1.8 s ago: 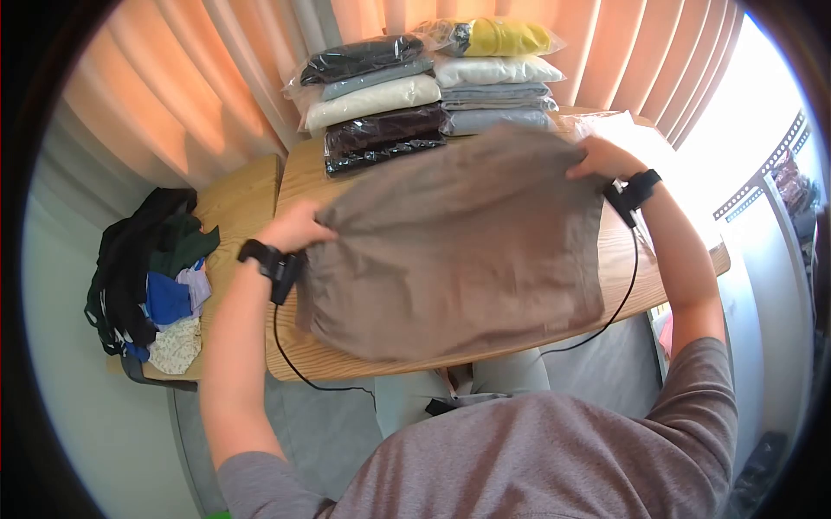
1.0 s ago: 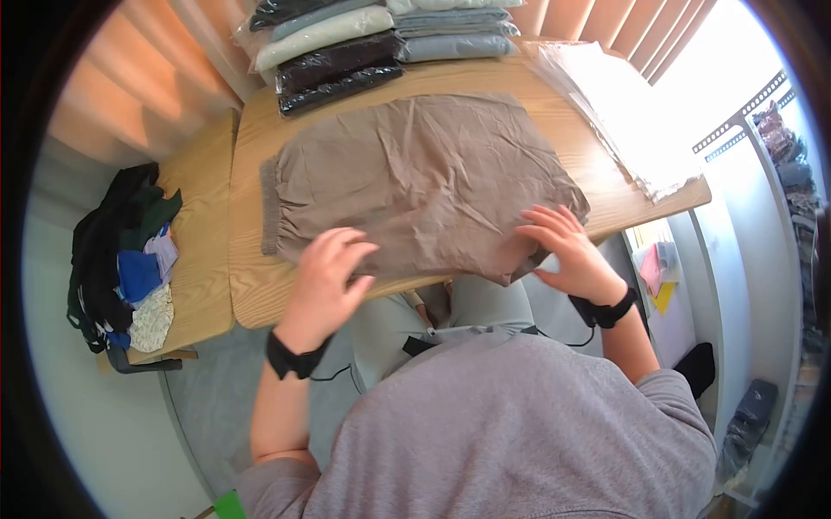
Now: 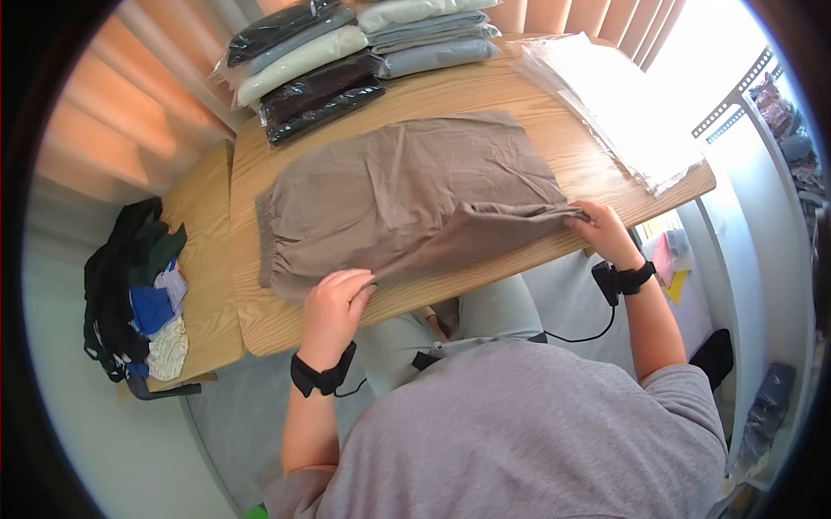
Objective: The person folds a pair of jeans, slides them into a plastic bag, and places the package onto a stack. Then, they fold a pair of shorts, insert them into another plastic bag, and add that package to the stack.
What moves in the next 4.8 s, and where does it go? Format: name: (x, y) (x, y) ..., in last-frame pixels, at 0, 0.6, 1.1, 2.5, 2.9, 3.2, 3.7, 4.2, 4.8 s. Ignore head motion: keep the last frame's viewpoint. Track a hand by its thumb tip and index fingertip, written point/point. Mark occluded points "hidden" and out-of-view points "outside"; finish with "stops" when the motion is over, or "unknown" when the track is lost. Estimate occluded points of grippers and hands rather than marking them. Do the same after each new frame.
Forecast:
brown shorts: (413, 205) (395, 203) (391, 205) (400, 209) (417, 206) (422, 207) (372, 219) (331, 225) (326, 243)
left hand: (367, 298)/(369, 281) (305, 281)/(302, 282) (290, 283)/(281, 291) (443, 269)/(453, 230) (468, 262)/(474, 219) (486, 270)/(490, 222) (409, 316)/(408, 272) (406, 323)/(402, 291) (346, 329)/(336, 304)
right hand: (567, 223)/(566, 213) (557, 193)/(559, 192) (549, 196)/(558, 197) (543, 213)/(571, 189) (587, 181)/(564, 173) (538, 184)/(523, 179) (427, 185)/(429, 156) (352, 273)/(299, 259) (389, 177)/(386, 162)

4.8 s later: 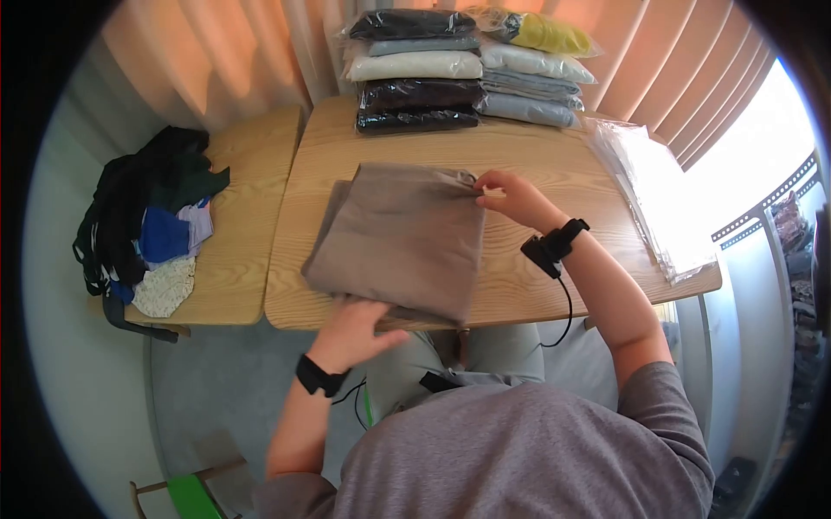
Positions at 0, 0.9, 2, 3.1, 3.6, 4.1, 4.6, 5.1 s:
brown shorts: (400, 240) (355, 233) (360, 229) (427, 243) (548, 236) stops
left hand: (399, 327)/(392, 300) (320, 289)/(321, 304) (302, 212)/(314, 212) (450, 341)/(470, 299) (447, 295)/(447, 264) (441, 295)/(432, 270) (444, 294)/(436, 272) unknown
right hand: (479, 202)/(477, 188) (436, 205)/(439, 206) (410, 196)/(416, 179) (490, 250)/(472, 254) (599, 249)/(586, 251) (659, 256)/(663, 256) (673, 234)/(672, 239) (685, 227)/(687, 228)

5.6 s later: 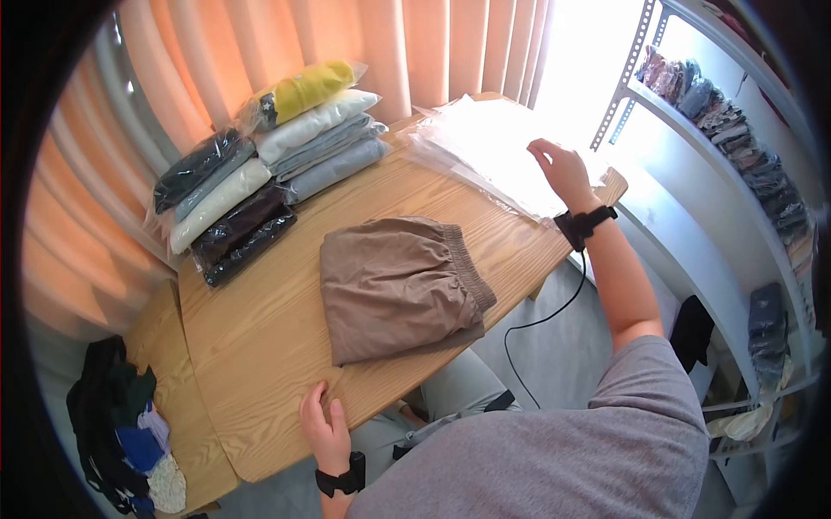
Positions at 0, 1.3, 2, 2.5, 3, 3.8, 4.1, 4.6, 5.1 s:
brown shorts: (400, 288) (388, 291) (466, 239) (331, 374) (311, 373) (315, 368) (314, 374) (305, 377) (294, 379)
clear plastic bag: (506, 145) (291, 375) (299, 366) (212, 392) stops
left hand: (333, 401)/(322, 386) (260, 425)/(245, 417) (258, 416)/(229, 411) (307, 443)/(290, 407) (325, 431)/(310, 410) (322, 431)/(312, 417) (284, 400)/(266, 386) (284, 411)/(266, 367) (267, 413)/(252, 359)
right hand: (535, 149)/(534, 150) (452, 263)/(442, 274) (532, 232)/(508, 224) (414, 335)/(377, 330) (375, 286)/(370, 271) (347, 271)/(361, 270) (378, 310)/(382, 315) (383, 323)/(377, 319) (392, 319)/(371, 336)

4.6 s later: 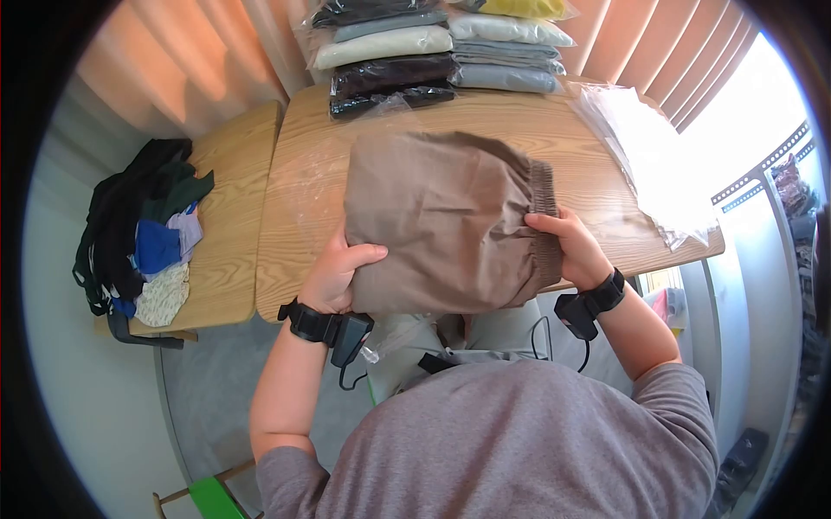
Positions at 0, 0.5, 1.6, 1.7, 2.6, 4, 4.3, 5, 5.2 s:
brown shorts: (448, 221) (449, 213) (583, 210) (580, 208) (645, 219) (522, 278) (529, 267) (503, 273) (489, 261)
clear plastic bag: (325, 182) (325, 182) (399, 221) (402, 219) (417, 196) (418, 188) (416, 188) (408, 182) (401, 183)
left hand: (384, 252)/(380, 202) (381, 239)/(389, 180) (403, 359)/(417, 315) (408, 353)/(419, 307) (426, 258)/(448, 215) (405, 283)/(431, 243) (404, 284)/(433, 248) (399, 286)/(388, 296) (409, 285)/(400, 295)
right hand: (527, 219)/(515, 215) (536, 220)/(501, 227) (625, 240)/(610, 227) (620, 239)/(605, 224) (698, 260)/(670, 233) (582, 291)/(560, 292) (586, 282)/(566, 276) (556, 303)/(540, 286) (538, 294)/(523, 276)

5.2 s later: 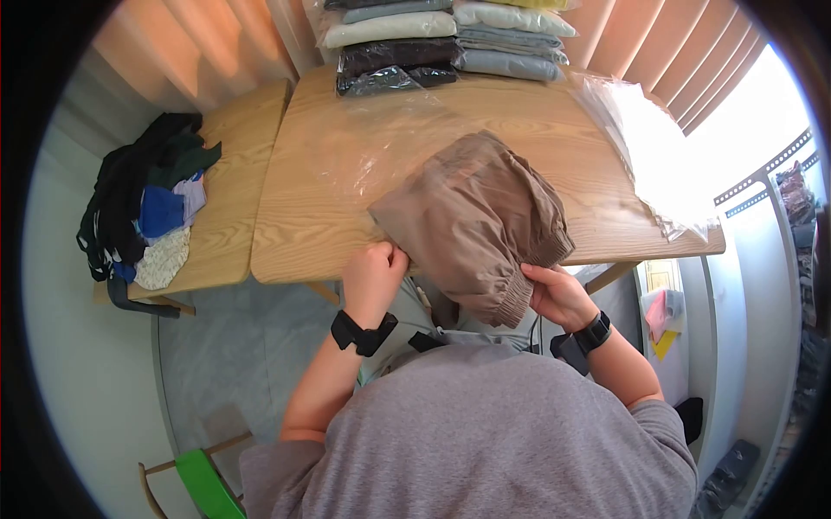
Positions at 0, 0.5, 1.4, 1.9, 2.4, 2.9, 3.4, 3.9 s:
brown shorts: (475, 223) (444, 214) (441, 221) (446, 224) (432, 219) (411, 208) (387, 187) (416, 199)
clear plastic bag: (396, 149) (376, 151) (370, 155) (376, 154) (361, 174) (367, 164) (361, 164) (391, 168)
left hand: (398, 248)/(390, 260) (377, 250)/(371, 263) (394, 260)/(391, 243) (414, 270)/(408, 263) (474, 322)/(470, 303) (471, 261)/(466, 247) (474, 258)/(442, 228) (470, 296)/(457, 263)
right hand: (526, 265)/(513, 248) (476, 259)/(468, 227) (484, 214)/(473, 180) (508, 209)/(518, 203) (496, 177)/(495, 185) (469, 187)/(464, 193) (445, 160)/(439, 160) (495, 198)/(483, 185)

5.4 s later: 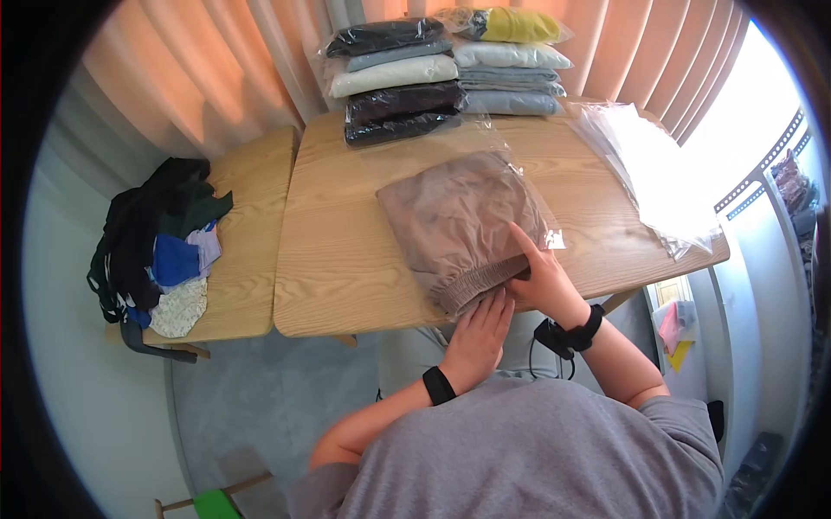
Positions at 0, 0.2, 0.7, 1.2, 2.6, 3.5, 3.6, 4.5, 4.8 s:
brown shorts: (461, 230) (453, 217) (448, 182) (449, 193) (478, 203) (489, 222) stops
clear plastic bag: (454, 214) (453, 210) (457, 210) (461, 219) (486, 243) (491, 260) (491, 261) (491, 237) (486, 237)
left hand: (497, 340)/(509, 299) (497, 340)/(510, 301) (495, 345)/(510, 299) (495, 354)/(514, 313) (404, 262)/(404, 286) (424, 319)/(445, 288) (426, 319)/(444, 297) (407, 267)/(413, 290) (405, 268)/(412, 290)
right hand: (509, 284)/(516, 222) (510, 276)/(508, 216) (480, 232)/(446, 202) (464, 243)/(436, 208) (569, 263)/(573, 276) (565, 291)/(558, 263) (567, 293)/(556, 276) (576, 267)/(576, 284) (544, 290)/(544, 271)

